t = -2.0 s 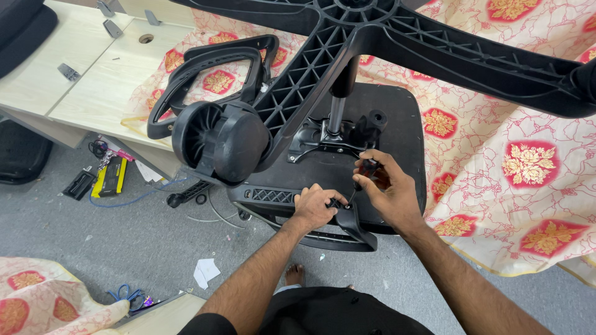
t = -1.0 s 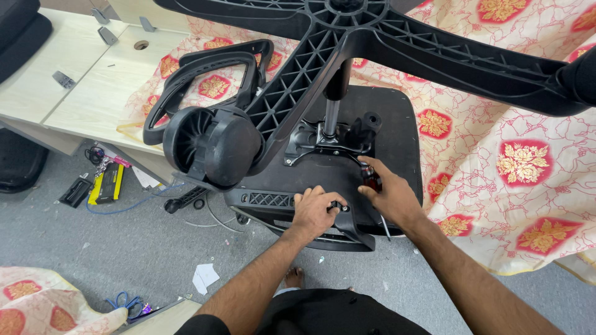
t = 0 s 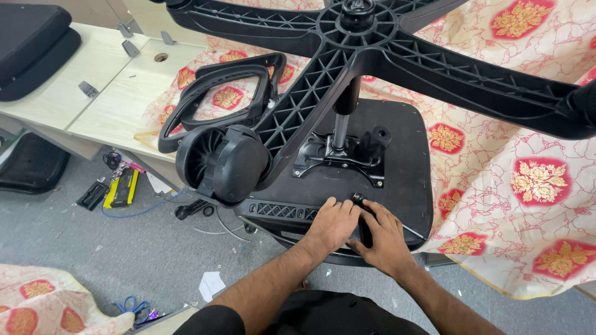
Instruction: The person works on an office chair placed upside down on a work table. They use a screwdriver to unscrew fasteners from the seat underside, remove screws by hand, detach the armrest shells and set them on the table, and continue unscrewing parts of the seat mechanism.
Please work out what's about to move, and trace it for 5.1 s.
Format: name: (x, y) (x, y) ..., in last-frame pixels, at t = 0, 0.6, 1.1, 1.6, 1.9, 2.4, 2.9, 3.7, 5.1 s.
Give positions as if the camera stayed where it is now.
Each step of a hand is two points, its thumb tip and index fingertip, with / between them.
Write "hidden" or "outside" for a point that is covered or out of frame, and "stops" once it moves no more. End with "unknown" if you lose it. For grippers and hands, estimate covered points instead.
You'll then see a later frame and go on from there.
black armrest with silver trim: (298, 228) (299, 227) (298, 228) (297, 229) (296, 229) (294, 228) (294, 227) (296, 225) (313, 226)
left hand: (347, 234)/(350, 214) (352, 227)/(354, 215) (346, 231)/(350, 218) (345, 230)/(356, 220) (348, 232)/(353, 215) (351, 230)/(351, 212) (350, 228)/(351, 217) (354, 227)/(352, 214) (330, 178)/(329, 182)

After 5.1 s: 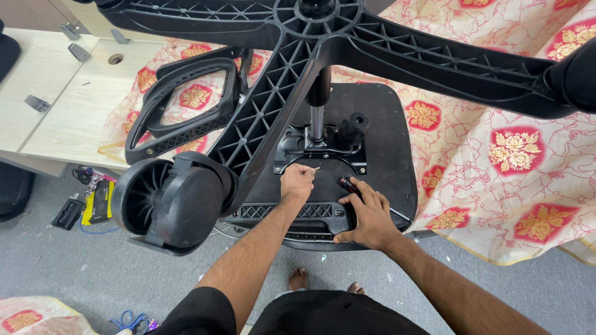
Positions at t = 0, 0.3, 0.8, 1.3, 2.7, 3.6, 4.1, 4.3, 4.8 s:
black armrest with silver trim: (300, 223) (301, 224) (297, 225) (301, 224) (289, 228) (277, 248) (287, 258) (264, 261) (215, 234)
left hand: (312, 171)/(312, 175) (310, 176)/(301, 162) (309, 188)/(308, 176) (306, 180)/(310, 174) (272, 231)/(266, 206) (262, 242)/(255, 212) (255, 238)/(242, 209) (204, 218)/(165, 190) (181, 240)/(182, 236)
right hand: (336, 246)/(342, 200) (336, 246)/(342, 200) (336, 244)/(342, 201) (337, 245)/(343, 202) (358, 212)/(354, 196) (328, 256)/(349, 220) (341, 246)/(347, 238) (327, 249)/(332, 242) (266, 241)/(271, 243)

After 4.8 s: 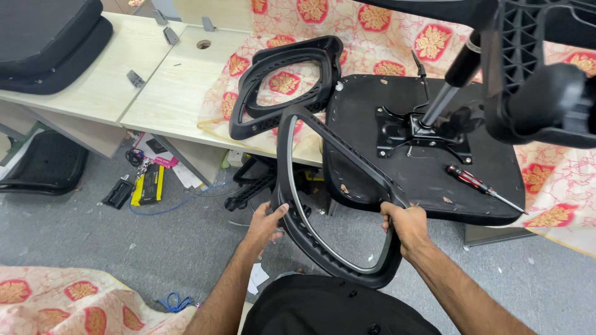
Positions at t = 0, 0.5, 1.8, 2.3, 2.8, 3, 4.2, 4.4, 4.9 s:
black armrest with silver trim: (337, 197) (317, 145) (352, 108) (332, 95) stops
black armrest shell with thin bar: (281, 91) (281, 91) (271, 87) (277, 102) (278, 102) (272, 98) (336, 97) (344, 99) (342, 104)
black armrest shell with thick bar: (300, 69) (300, 69) (300, 69) (300, 69) (300, 69) (300, 69) (285, 71) (284, 71) (279, 76)
left hand: (284, 207)/(276, 205) (282, 165)/(283, 159) (243, 96)/(243, 87) (252, 121)/(232, 123) (244, 119)/(232, 118) (240, 116)/(228, 115) (257, 115)/(254, 104) (261, 117)/(263, 96) (266, 125)/(261, 114)
right hand: (382, 210)/(387, 212) (355, 165)/(361, 167) (377, 141)/(368, 144) (293, 134)/(305, 159) (258, 115)/(258, 128) (257, 119)/(255, 126) (305, 125)/(316, 122) (313, 130)/(325, 127) (313, 135)/(326, 130)

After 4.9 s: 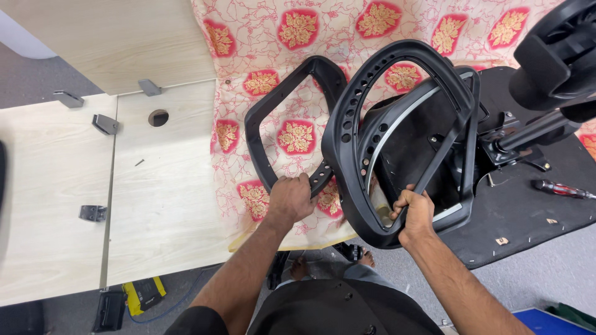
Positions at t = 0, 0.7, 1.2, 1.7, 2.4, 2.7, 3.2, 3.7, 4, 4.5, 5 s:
black armrest shell with thin bar: (399, 141) (378, 139) (361, 147) (354, 153) (382, 193) (439, 199) (520, 244) outside outside (588, 115) (583, 108)
black armrest shell with thick bar: (296, 128) (165, 174) (149, 185) (172, 179) stops
black office chair with wheeled base: (529, 133) (529, 133) (529, 133) (529, 133) (529, 133) (529, 133) (529, 133) (529, 133) (529, 133) (517, 122) (534, 116)
left hand: (316, 198)/(302, 186) (233, 216)/(212, 220) (219, 220)/(190, 211) (305, 199)/(284, 194) (323, 188)/(330, 197) (387, 216)/(395, 225) (473, 239)/(472, 249) (568, 240)/(548, 224) (580, 233)/(574, 217) (541, 224)/(528, 216) (578, 186)/(589, 161)
right hand: (399, 201)/(408, 187) (383, 199)/(393, 187) (376, 204)/(382, 194) (376, 210)/(379, 196) (447, 261)/(438, 233) (517, 282)/(507, 250) outside/(572, 330) outside outside outside outside/(591, 149)

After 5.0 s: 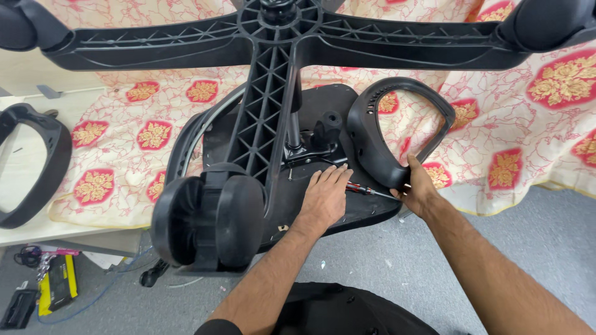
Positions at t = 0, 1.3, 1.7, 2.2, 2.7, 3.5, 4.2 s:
red and black screwdriver: (363, 190) (261, 218) (240, 217) (250, 213) (274, 221) (289, 178) (227, 166)
black armrest with silver trim: (200, 140) (200, 140) (200, 140) (184, 142) (215, 157) (192, 158) (136, 149)
black armrest shell with thin bar: (400, 132) (349, 153) stops
black office chair with wheeled base: (294, 128) (268, 129) stops
small silver screw: (290, 173) (290, 173) (290, 173) (290, 173) (290, 173) (277, 174) (214, 166)
left hand: (342, 193)/(349, 171) (260, 235)/(252, 237) (225, 242)/(229, 225) (153, 224)/(163, 220) (174, 219)/(176, 201) (169, 223)/(167, 201) (132, 204)/(124, 196)
right hand: (411, 156)/(397, 168) (273, 225)/(269, 223) (229, 230)/(228, 234) (243, 215)/(238, 208) (263, 207)/(263, 209) (268, 179)/(280, 181) (207, 169)/(215, 172)

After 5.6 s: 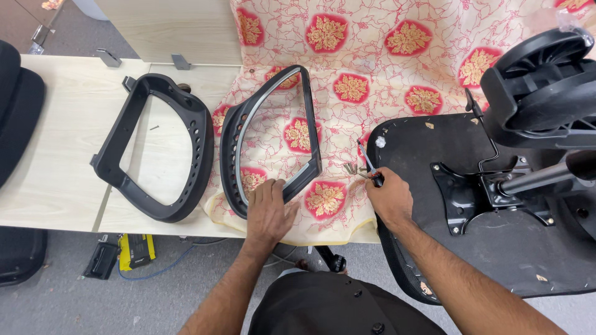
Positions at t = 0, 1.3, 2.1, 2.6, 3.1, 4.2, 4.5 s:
red and black screwdriver: (372, 170) (376, 175) (352, 163) (361, 195) (357, 229) stops
bunch of silver screws: (351, 168) (351, 168) (351, 168) (351, 168) (351, 160) (341, 160) (338, 160)
left hand: (297, 205)/(281, 180) (351, 243)/(350, 235) (351, 256)/(348, 247) (348, 253)/(346, 243) (339, 169)/(343, 166) (337, 166)/(333, 153) (344, 175)/(345, 163)
right hand: (367, 181)/(372, 177) (373, 184)/(378, 180) (351, 173)/(360, 172) (361, 206)/(361, 197) (356, 238)/(359, 222) (359, 242)/(358, 229) (363, 242)/(359, 228)

